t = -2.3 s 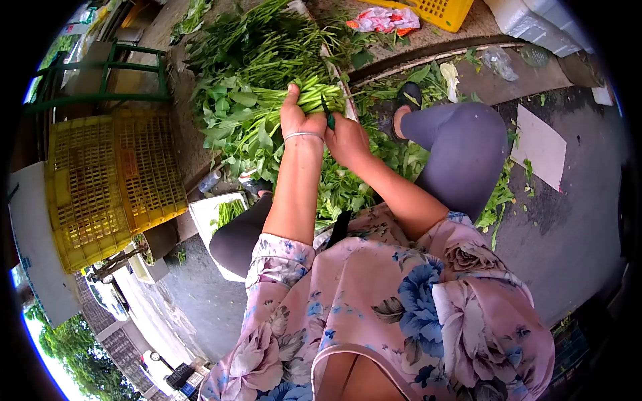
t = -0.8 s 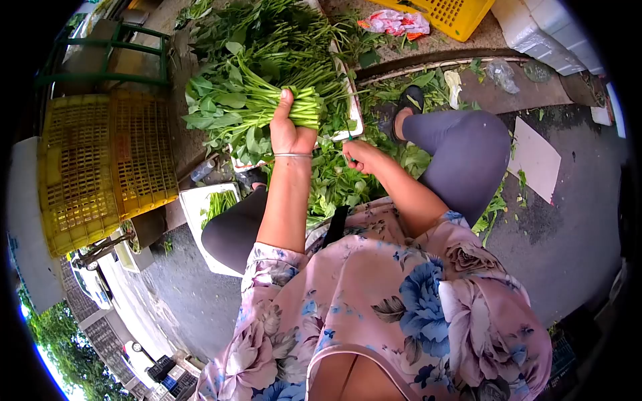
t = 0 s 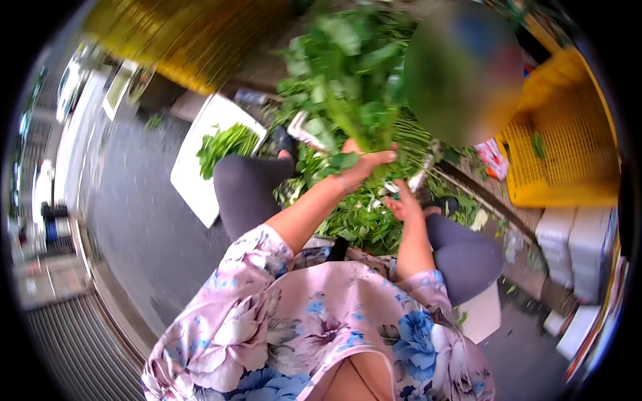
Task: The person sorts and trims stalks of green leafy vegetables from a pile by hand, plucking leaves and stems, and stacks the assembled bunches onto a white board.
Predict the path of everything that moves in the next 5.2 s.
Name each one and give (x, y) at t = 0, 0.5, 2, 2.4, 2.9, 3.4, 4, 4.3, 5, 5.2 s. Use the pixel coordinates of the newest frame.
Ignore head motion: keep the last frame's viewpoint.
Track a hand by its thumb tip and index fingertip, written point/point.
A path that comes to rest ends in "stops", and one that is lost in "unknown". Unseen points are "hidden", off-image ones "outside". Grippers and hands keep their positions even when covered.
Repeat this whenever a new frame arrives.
large bunch of trimmed water spinach: (359, 95) (330, 127) (398, 83) (385, 82) (357, 110) (352, 98) (354, 105) (368, 108) (494, 87) (499, 90)
left hand: (395, 156)/(393, 145) (374, 156)/(376, 147) (380, 148)/(358, 122) (386, 103)/(358, 81) (337, 101)/(348, 103) (327, 86)/(341, 89) (311, 89)/(330, 87) (319, 94)/(332, 97) (308, 100)/(311, 104) (307, 99)/(310, 103)
right hand: (399, 179)/(391, 194) (350, 192)/(362, 151) (410, 151)/(428, 134) (408, 169)/(424, 152) (398, 179)/(405, 161) (389, 169)/(401, 148) (394, 173)/(404, 149) (405, 169)/(418, 151) (463, 133)/(474, 126) (466, 131)/(477, 125)

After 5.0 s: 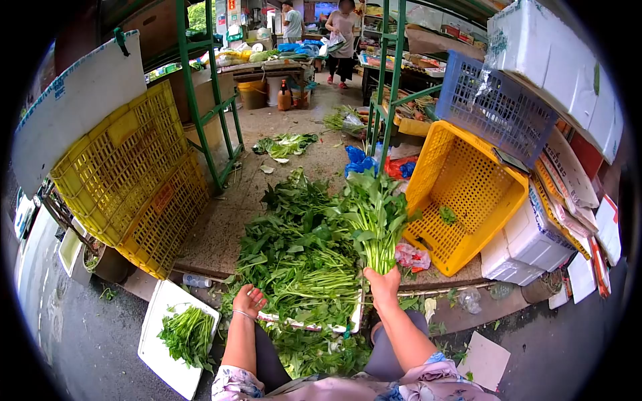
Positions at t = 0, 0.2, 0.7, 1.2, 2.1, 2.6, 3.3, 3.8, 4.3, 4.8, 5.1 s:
large bunch of trimmed water spinach: (377, 223) (381, 224) (377, 224) (387, 225) (387, 225) (358, 224) (156, 296) (178, 330) (179, 332) (176, 335) (170, 333)
left hand: (249, 285)/(252, 287) (248, 285)/(251, 287) (251, 287)/(253, 287) (264, 302)/(263, 291) (228, 338)/(220, 333) (204, 354)/(206, 357) (221, 357)/(222, 357) (198, 330)/(202, 328) (193, 327)/(198, 327) (191, 328)/(197, 335) (184, 328)/(183, 332)
right hand: (368, 269)/(374, 259) (369, 268)/(375, 258) (366, 268)/(374, 259) (372, 269)/(378, 260) (369, 270)/(375, 261) (353, 272)/(362, 259) (179, 302)/(174, 295) (193, 309)/(189, 308) (182, 320)/(174, 309) (182, 328)/(182, 324) (181, 330)/(182, 325)

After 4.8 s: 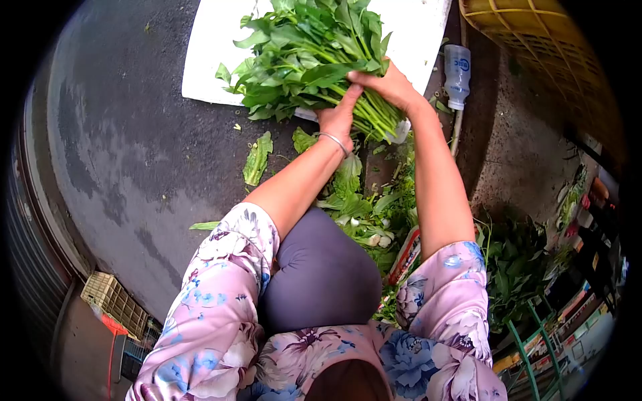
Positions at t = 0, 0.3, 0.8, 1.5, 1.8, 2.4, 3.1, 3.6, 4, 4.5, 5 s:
large bunch of trimmed water spinach: (323, 58) (327, 59) (376, 41) (387, 57) stops
left hand: (356, 88)/(337, 86) (357, 96)/(339, 78) (368, 81)/(336, 57) (319, 162)/(294, 137) (301, 233)/(301, 222) (376, 328)/(367, 305) (386, 379)/(382, 368) (401, 371)/(402, 361) (408, 387)/(420, 384) (413, 348)/(430, 334) (413, 353)/(431, 340)
right hand: (352, 78)/(359, 62) (351, 90)/(359, 73) (366, 74)/(408, 79) (340, 264)/(351, 249) (342, 348)/(349, 340) (349, 354)/(349, 348) (347, 369)/(350, 365) (341, 350)/(343, 344) (346, 365)/(348, 359) (407, 371)/(408, 367) (441, 332)/(444, 328)

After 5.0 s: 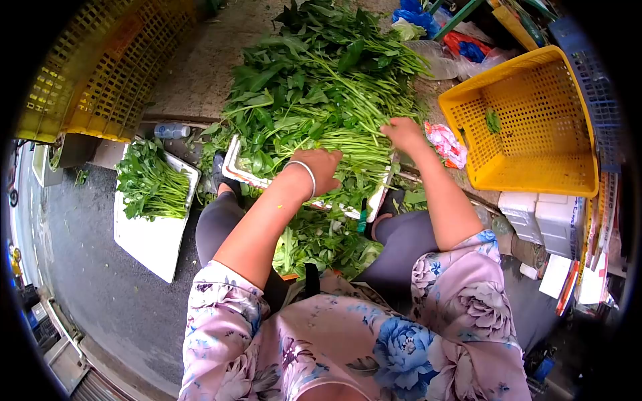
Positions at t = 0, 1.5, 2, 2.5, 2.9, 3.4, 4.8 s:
small green-handled knife: (363, 216) (404, 137) (402, 140) stops
loose handful of water spinach stalks: hidden hidden hidden (365, 94) (370, 93) (315, 123) (192, 140)
left hand: (336, 184)/(335, 154) (322, 182)/(323, 151) (315, 188)/(316, 159) (318, 176)/(314, 148) (339, 153)/(332, 142) (315, 120)/(317, 126) (216, 135)/(220, 132)
right hand: (382, 128)/(392, 122) (406, 149)/(405, 157) (394, 148)/(395, 156) (389, 122)/(395, 119) (390, 128)/(389, 133) (348, 189)/(351, 190) (266, 105)/(264, 99)

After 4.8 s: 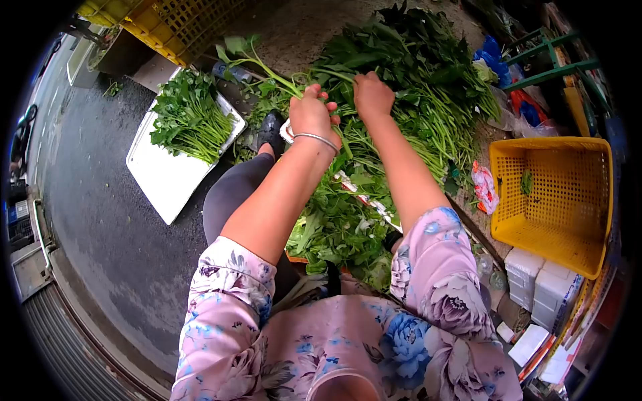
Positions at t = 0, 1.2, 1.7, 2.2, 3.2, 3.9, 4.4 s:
loose handful of water spinach stalks: (283, 82) (366, 84) (353, 113) (371, 143) (376, 148) (342, 136) (372, 144)
left hand: (312, 89)/(316, 88) (394, 106)/(394, 107) (373, 137)/(377, 137) (386, 162)/(380, 154) (366, 135)/(385, 150) (357, 154)/(357, 155) (384, 156)/(379, 163)
right hand: (358, 85)/(358, 79) (444, 147)/(449, 153) (432, 183)/(441, 186) (380, 201)/(386, 200) (388, 176)/(393, 164) (395, 176)/(391, 177) (389, 179)/(382, 172)

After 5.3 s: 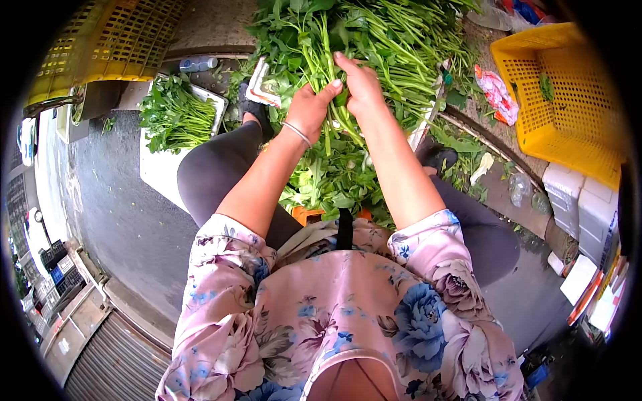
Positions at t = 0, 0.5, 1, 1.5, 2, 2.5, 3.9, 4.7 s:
loose handful of water spinach stalks: (317, 68) (318, 61) (317, 60) (285, 48) (278, 53) (270, 60) (270, 52) (294, 66)
left hand: (339, 84)/(338, 84) (337, 81)/(335, 89) (337, 94)/(322, 86) (310, 63)/(309, 63) (308, 63)/(312, 67) (307, 69)/(304, 67) (310, 64)/(310, 66) (321, 83)/(330, 83)
right hand: (336, 54)/(337, 61) (356, 125)/(356, 126) (333, 78)/(345, 80) (400, 113)/(406, 112) (389, 55)/(396, 50) (400, 72)/(411, 77) (385, 60)/(392, 63) (359, 79)/(358, 84)

